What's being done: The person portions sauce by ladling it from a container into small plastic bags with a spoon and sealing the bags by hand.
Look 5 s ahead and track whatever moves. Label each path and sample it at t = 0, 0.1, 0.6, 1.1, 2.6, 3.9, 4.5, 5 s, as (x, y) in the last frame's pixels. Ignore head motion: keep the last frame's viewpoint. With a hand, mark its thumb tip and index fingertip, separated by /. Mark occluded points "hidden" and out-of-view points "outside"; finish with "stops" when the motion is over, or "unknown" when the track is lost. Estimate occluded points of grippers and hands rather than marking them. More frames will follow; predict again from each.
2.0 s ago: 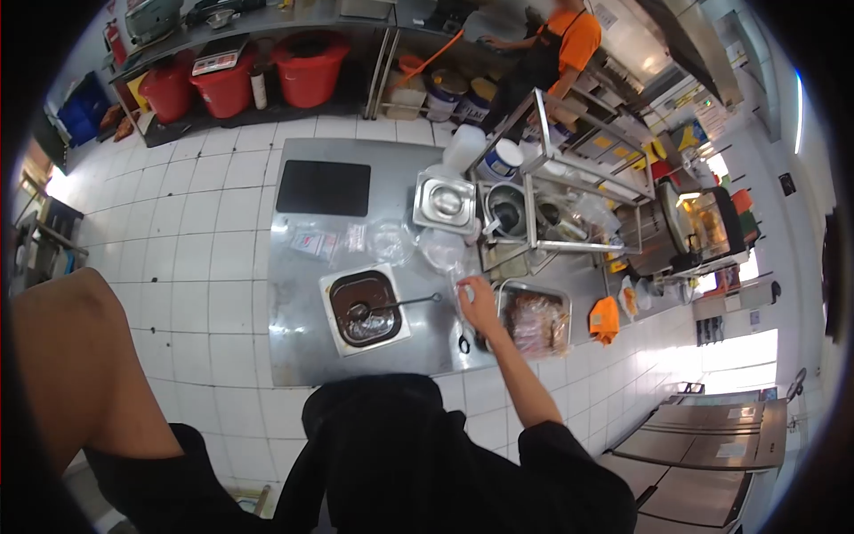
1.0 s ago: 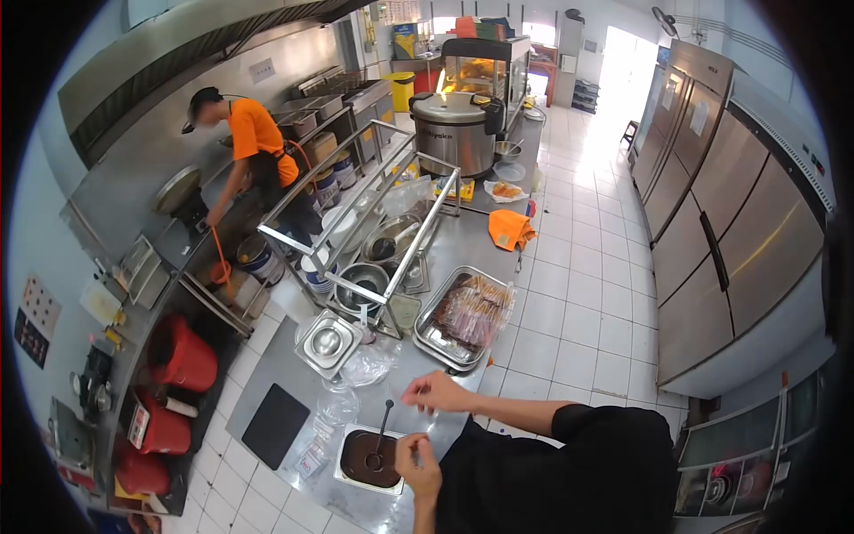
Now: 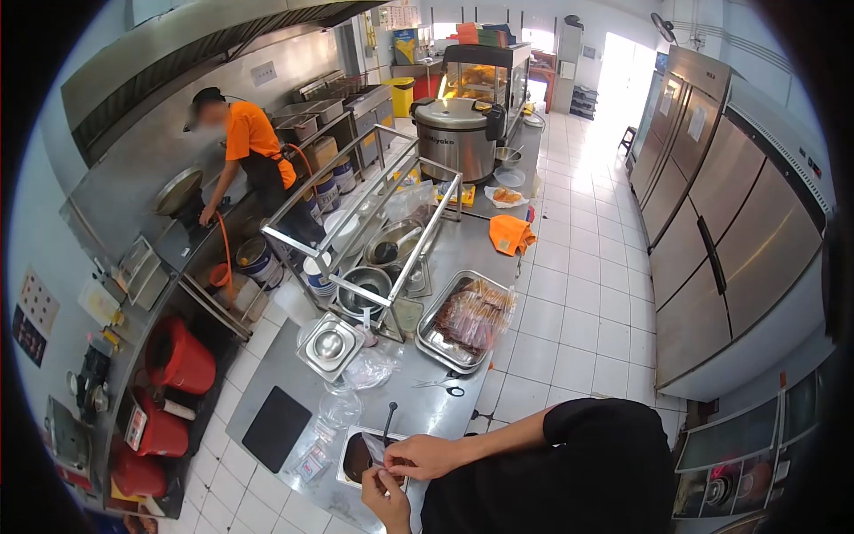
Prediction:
black ladle: (386, 430) (386, 430) (386, 430) (386, 430) (386, 430) (382, 438) (368, 420) (366, 427)
small clear plastic bag: (375, 453) (377, 456) (389, 464) (384, 472) (390, 474) (354, 519) (352, 497) (353, 504)
left hand: (383, 470)/(389, 472) (388, 468)/(394, 473) (397, 472)/(391, 484) (393, 481)/(388, 485) (411, 485)/(400, 480) (363, 506)/(357, 509) (358, 487)/(351, 488) (360, 491)/(351, 492)
right hand: (392, 472)/(395, 465) (392, 468)/(399, 465) (409, 470)/(412, 462) (397, 471)/(403, 460) (416, 519)/(420, 498) (389, 409)/(387, 420) (388, 383)/(383, 398) (388, 383)/(384, 399)

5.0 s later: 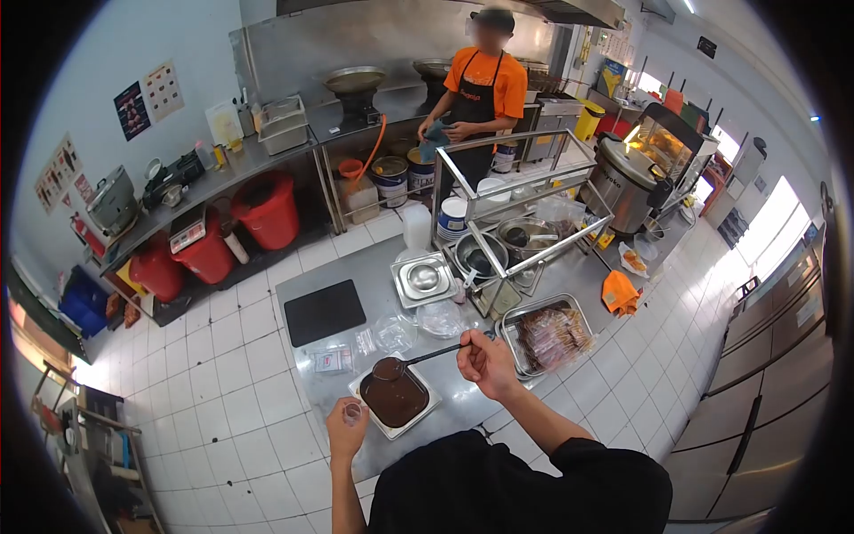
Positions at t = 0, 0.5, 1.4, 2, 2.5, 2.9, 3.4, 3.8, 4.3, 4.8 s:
black ladle: (424, 356) (428, 354) (426, 350) (433, 358) (429, 369) (425, 377) (432, 367) (437, 358) (424, 375) (414, 386)
small clear plastic bag: (351, 414) (357, 401) (383, 383) (376, 384) (374, 381) (370, 379) (370, 381) (377, 381) (340, 425) (386, 407)
left hand: (366, 407)/(358, 403) (370, 399)/(364, 393) (403, 374)/(393, 360) (399, 373)/(391, 361) (395, 370)/(388, 361) (388, 371)/(384, 367) (390, 371)/(383, 360) (398, 370)/(390, 362) (357, 413)/(350, 413) (409, 401)/(395, 395)
right hand: (478, 331)/(464, 342) (484, 328)/(469, 339) (491, 327)/(472, 339) (501, 347)/(476, 359) (492, 384)/(465, 389) (479, 416)/(458, 409) (493, 391)/(465, 393) (498, 363)/(473, 370) (457, 361)/(442, 371) (440, 396)/(446, 368)

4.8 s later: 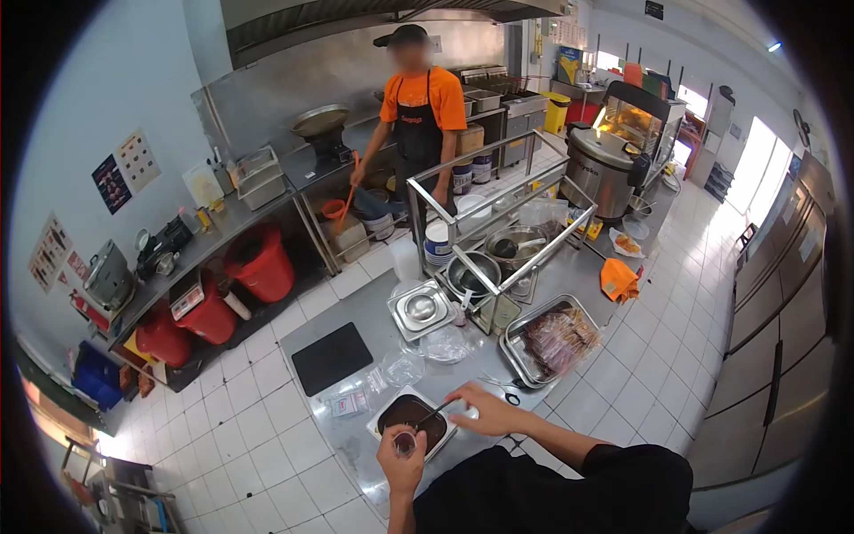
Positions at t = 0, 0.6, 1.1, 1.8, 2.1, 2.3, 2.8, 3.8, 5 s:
small clear plastic bag: (403, 443) (425, 440) (430, 440) (443, 439) (436, 442) (439, 447) (428, 443) (486, 414) (577, 321)
left hand: (423, 434)/(409, 430) (431, 446)/(419, 429) (415, 442)/(413, 438) (428, 441)/(425, 439) (429, 445)/(427, 444) (430, 450)/(427, 445) (421, 444)/(419, 438) (455, 436)/(455, 426) (374, 442)/(378, 437)
right hand: (453, 423)/(454, 395) (439, 439)/(438, 436) (446, 434)/(444, 431) (453, 432)/(454, 430) (447, 443)/(448, 441) (447, 443)/(447, 441) (435, 439)/(435, 435) (493, 407)/(493, 406) (581, 304)/(581, 301)

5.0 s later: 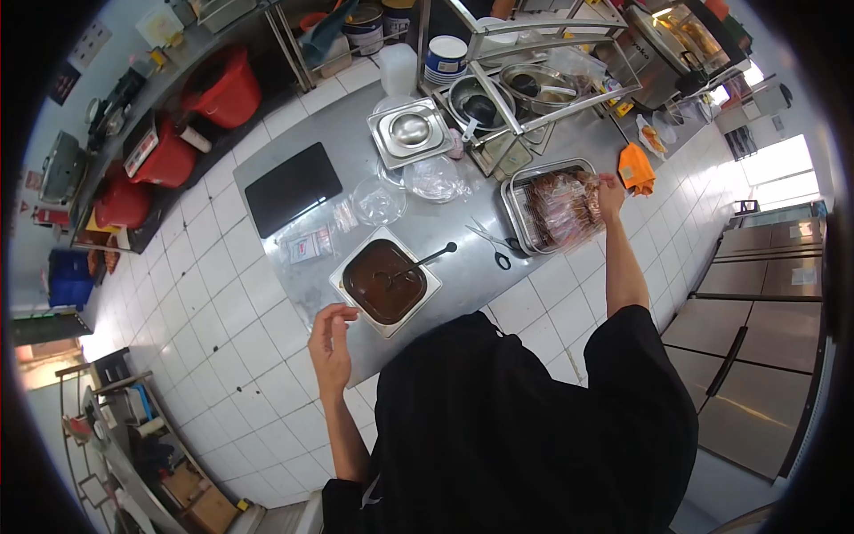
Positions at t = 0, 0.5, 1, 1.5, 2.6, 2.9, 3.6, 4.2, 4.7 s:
small clear plastic bag: hidden hidden hidden (463, 186) (430, 286) (410, 300) (394, 325) (401, 311) (398, 315)
left hand: (339, 316)/(345, 306) (377, 293)/(380, 284) (408, 306)/(411, 297) (405, 313)/(409, 302) (423, 304)/(422, 299) (403, 318)/(404, 316) (406, 324)/(404, 322) (397, 323)/(393, 335) (393, 324)/(379, 334)
right hand: (599, 179)/(599, 176) (441, 198)/(452, 183) (449, 189)/(460, 167) (462, 201)/(468, 175) (436, 289)/(446, 290) (416, 300)/(432, 291) (405, 328)/(410, 318) (407, 328)/(416, 325) (416, 329)/(424, 321)

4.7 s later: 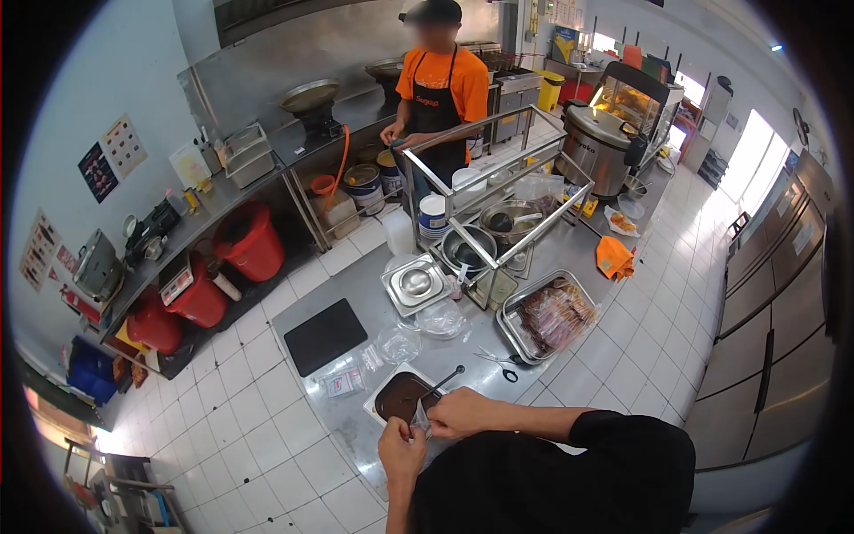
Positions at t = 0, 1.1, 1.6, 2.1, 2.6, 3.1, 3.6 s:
small clear plastic bag: (420, 419) (414, 429) (425, 446) (395, 440) (371, 442) (367, 449) (367, 433)
left hand: (417, 427)/(407, 435) (426, 429)/(415, 419) (436, 443)/(430, 426) (403, 434)/(399, 428) (381, 436)/(378, 436) (384, 441)/(373, 441) (380, 426)/(371, 424)
right hand: (436, 429)/(442, 423) (432, 432)/(431, 423) (427, 469)/(436, 455) (441, 412)/(443, 410) (452, 378)/(444, 372) (439, 367)/(434, 378) (459, 350)/(451, 358)

